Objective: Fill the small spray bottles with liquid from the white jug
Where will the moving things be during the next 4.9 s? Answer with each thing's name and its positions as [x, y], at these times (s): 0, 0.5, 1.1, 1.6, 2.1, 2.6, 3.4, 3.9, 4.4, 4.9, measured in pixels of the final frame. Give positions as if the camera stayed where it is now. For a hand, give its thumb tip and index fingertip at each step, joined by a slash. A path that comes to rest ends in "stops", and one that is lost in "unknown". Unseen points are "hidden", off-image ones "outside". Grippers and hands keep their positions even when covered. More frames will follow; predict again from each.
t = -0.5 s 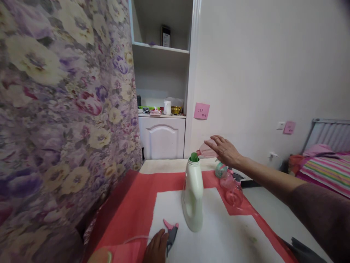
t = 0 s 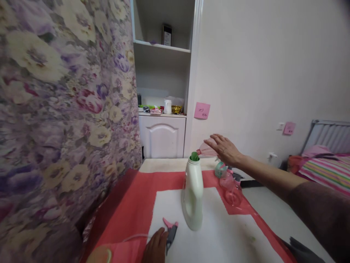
clear pink spray bottle: [210, 148] [209, 148] [203, 147] [199, 149] [200, 149] [202, 151] [227, 203] [233, 234] stops
grey and pink spray head: [171, 232] [171, 233] [172, 232] [172, 233] [172, 232] [171, 232] [171, 232] [168, 231] [183, 203] [214, 193]
left hand: [154, 249]/[167, 233] [154, 249]/[167, 234] [155, 249]/[167, 234] [155, 250]/[168, 234] [154, 251]/[167, 233] [155, 250]/[167, 234] [158, 244]/[167, 230] [157, 242]/[164, 230] [183, 217]/[180, 204] [231, 198]/[215, 191]
right hand: [220, 149]/[205, 141] [218, 147]/[203, 141] [209, 145]/[197, 142] [202, 148]/[193, 147] [202, 148]/[194, 146] [207, 150]/[196, 147] [227, 211]/[226, 188] [234, 252]/[233, 218] stops

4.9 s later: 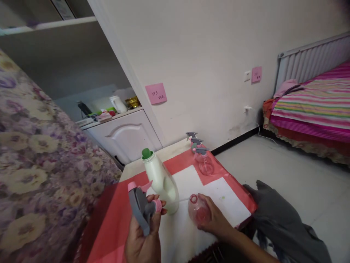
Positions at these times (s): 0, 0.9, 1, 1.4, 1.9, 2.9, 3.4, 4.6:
grey and pink spray head: [141, 207] [184, 191] [185, 193] [187, 194] [189, 194] [190, 192] [191, 195] [190, 195]
left hand: [157, 205]/[152, 197] [194, 197]/[188, 191] [194, 197]/[189, 192] [195, 199]/[190, 195] [195, 200]/[192, 196] [194, 202]/[192, 193] [195, 205]/[191, 193] [194, 206]/[189, 193]
right hand: [202, 226]/[199, 196] [198, 229]/[198, 194] [198, 229]/[198, 194] [199, 227]/[197, 194] [198, 229]/[197, 195] [195, 201]/[191, 194] [193, 206]/[195, 199] [193, 206]/[190, 196]

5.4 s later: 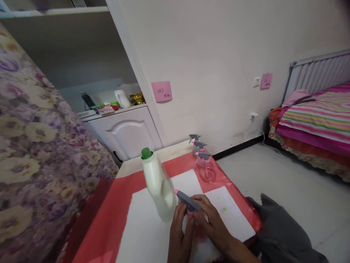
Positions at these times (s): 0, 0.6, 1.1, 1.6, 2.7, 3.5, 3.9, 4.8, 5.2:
clear pink spray bottle: [199, 229] [200, 225] [199, 222] [199, 222] [197, 230] stops
left hand: [191, 217]/[189, 203] [193, 211]/[192, 205] [192, 212]/[192, 201] [194, 210]/[193, 206] [193, 215]/[192, 206] [194, 203]/[192, 206] stops
right hand: [194, 212]/[187, 207] [197, 235]/[193, 203] [197, 234]/[193, 202] [192, 233]/[192, 202] [193, 213]/[186, 204] [190, 213]/[190, 209] stops

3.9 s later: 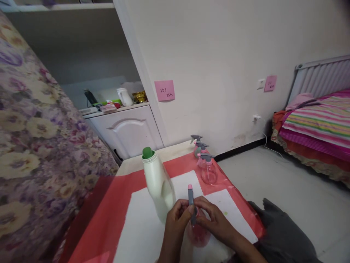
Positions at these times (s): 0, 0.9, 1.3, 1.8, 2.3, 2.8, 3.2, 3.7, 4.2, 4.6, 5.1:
grey and pink spray head: [191, 204] [192, 206] [192, 207] [193, 207] [191, 208] [192, 212] [193, 212] [194, 211] [194, 207] [191, 205] [189, 211]
left hand: [195, 205]/[194, 209] [195, 207]/[194, 211] [195, 207]/[194, 211] [196, 208]/[194, 211] [194, 213]/[194, 210] [191, 220]/[194, 208] [195, 217]/[197, 213] [195, 220]/[195, 208] [198, 231]/[191, 210] [203, 237]/[189, 211] [202, 248]/[188, 215]
right hand: [193, 218]/[190, 212] [192, 217]/[191, 213] [193, 217]/[191, 212] [193, 218]/[192, 212] [195, 233]/[192, 208] [197, 238]/[194, 207] [197, 239]/[193, 208] [197, 241]/[194, 206] [205, 237]/[198, 205] [207, 228]/[199, 206] [207, 234]/[198, 211]

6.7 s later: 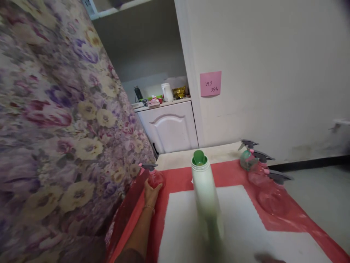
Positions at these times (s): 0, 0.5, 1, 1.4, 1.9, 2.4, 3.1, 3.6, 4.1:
clear pink spray bottle with grey trigger: [274, 197] [274, 197] [274, 197] [274, 197] [273, 189] [295, 193] outside outside outside

